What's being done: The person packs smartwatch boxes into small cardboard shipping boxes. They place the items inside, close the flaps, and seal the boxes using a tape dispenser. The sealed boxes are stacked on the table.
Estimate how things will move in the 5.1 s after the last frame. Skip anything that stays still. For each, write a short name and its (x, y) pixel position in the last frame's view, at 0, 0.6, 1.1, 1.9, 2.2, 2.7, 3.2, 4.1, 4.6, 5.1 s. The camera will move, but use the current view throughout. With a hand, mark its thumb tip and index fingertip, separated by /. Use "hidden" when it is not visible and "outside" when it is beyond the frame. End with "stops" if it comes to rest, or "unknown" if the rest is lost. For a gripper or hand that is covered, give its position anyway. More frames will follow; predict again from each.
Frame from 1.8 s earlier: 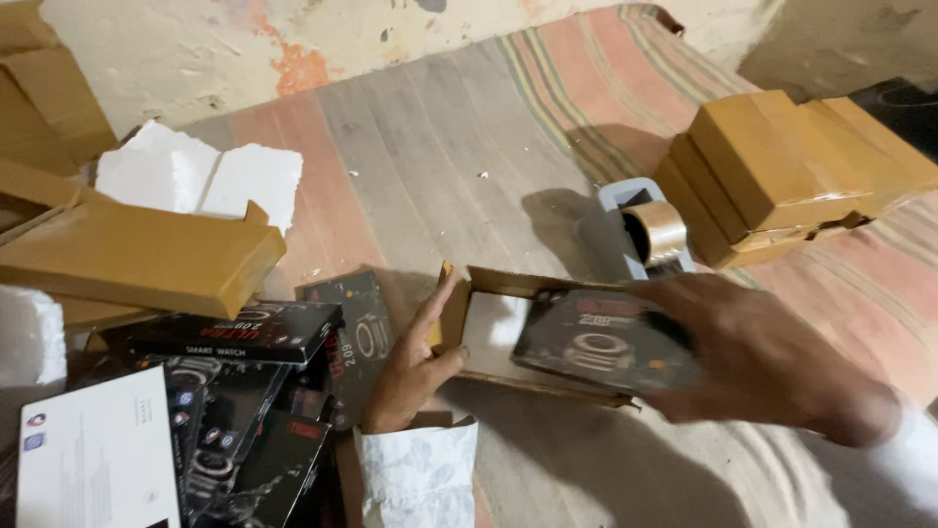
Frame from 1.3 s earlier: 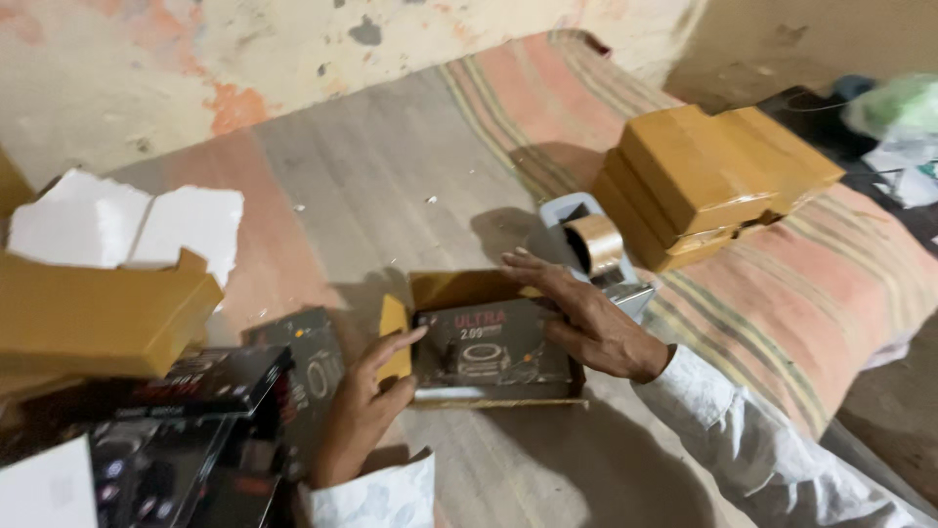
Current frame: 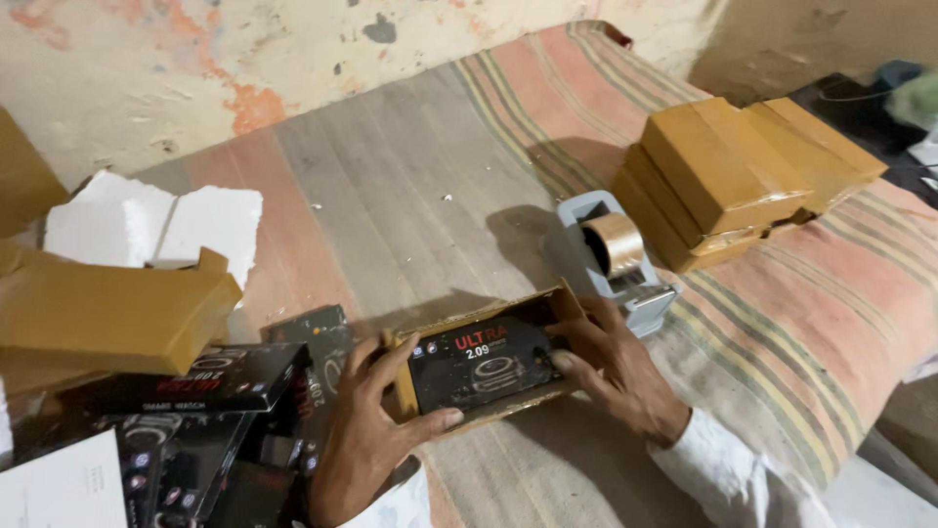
small cardboard shipping box: (484, 364) (486, 366) (481, 361) (481, 368) (466, 364) (499, 327) (520, 326) (530, 322) (525, 318) (499, 325)
left hand: (450, 416)/(409, 329) (406, 399)/(408, 350) (455, 388)/(411, 316) (487, 394)/(424, 321) (473, 417)/(429, 323) (559, 409)/(509, 311) (625, 364)/(536, 291) (658, 325)/(564, 276) (643, 326)/(550, 273) (563, 368)/(466, 293)
right hand: (563, 359)/(556, 330) (562, 382)/(564, 347) (552, 419)/(537, 374) (516, 373)/(520, 344) (507, 422)/(509, 311) (631, 382)/(638, 337) (632, 273)/(645, 293) (687, 323)/(685, 348) (686, 351)/(687, 377) (537, 323)/(551, 347)

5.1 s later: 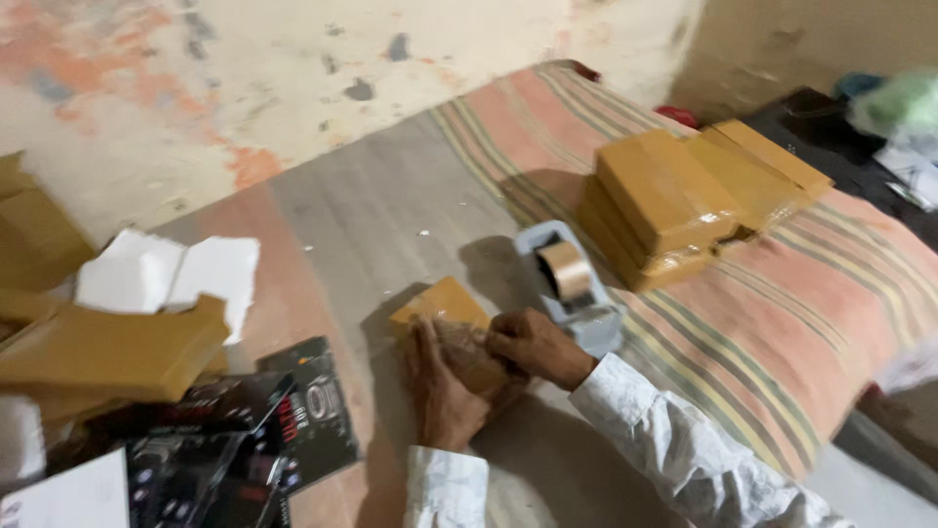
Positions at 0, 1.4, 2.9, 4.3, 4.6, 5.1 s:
small cardboard shipping box: (454, 343) (443, 358) (454, 365) (430, 379) (440, 379) (430, 374)
left hand: (514, 380)/(424, 316) (488, 395)/(410, 332) (401, 345)/(385, 321) (429, 353)/(378, 342) (413, 355)/(395, 342) (454, 400)/(404, 326)
right hand: (484, 340)/(500, 361) (437, 365)/(439, 316) (480, 424)/(482, 347) (430, 343)/(445, 321) (416, 348)/(427, 340) (449, 427)/(429, 332)

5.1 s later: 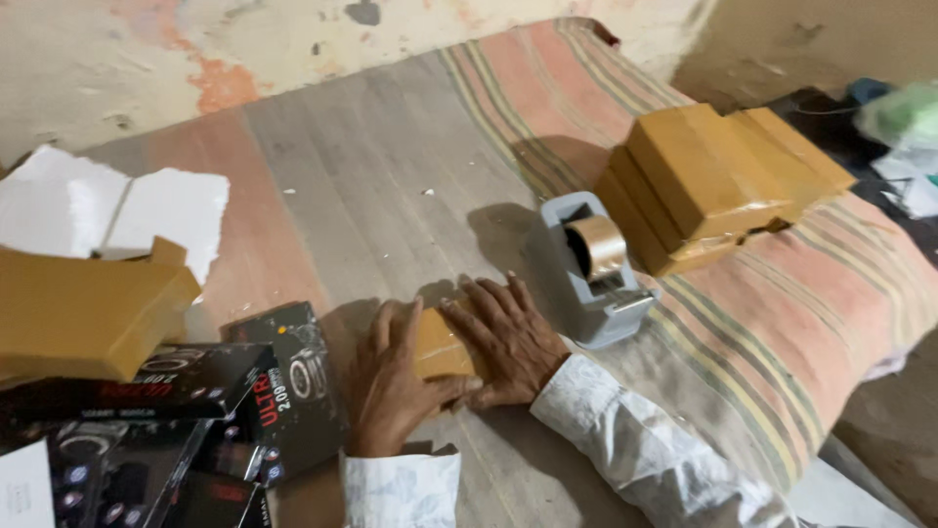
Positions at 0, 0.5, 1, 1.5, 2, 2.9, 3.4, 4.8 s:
small cardboard shipping box: (446, 349) (466, 343) (450, 334) (468, 322) (454, 371) (450, 374) (437, 341) (438, 343)
left hand: (471, 379)/(415, 292) (450, 402)/(398, 299) (391, 329)/(386, 307) (399, 326)/(400, 308) (417, 339)/(387, 331) (391, 338)/(378, 318) (368, 321)/(357, 301) (423, 319)/(385, 304)
right hand: (464, 409)/(449, 302) (520, 379)/(511, 284) (520, 283)/(514, 249) (631, 277)/(532, 236) (490, 329)/(487, 296) (496, 297)/(494, 311) (483, 293)/(493, 261) (447, 308)/(479, 270)

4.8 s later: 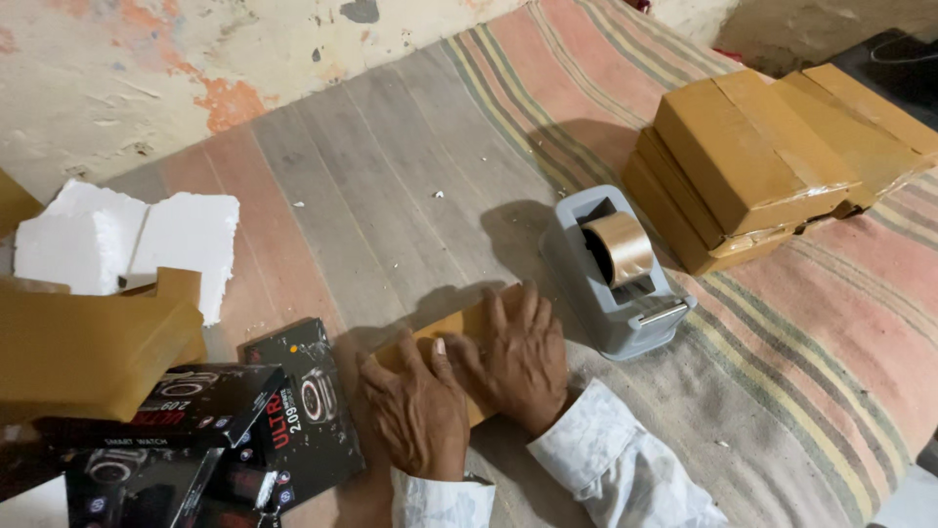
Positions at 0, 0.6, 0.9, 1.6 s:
left hand: (440, 342)/(402, 325) (442, 351)/(419, 317) (423, 347)/(405, 317) (423, 346)/(406, 325)
right hand: (464, 329)/(498, 285) (473, 323)/(481, 284) (454, 359)/(458, 303) (488, 433)/(460, 315)

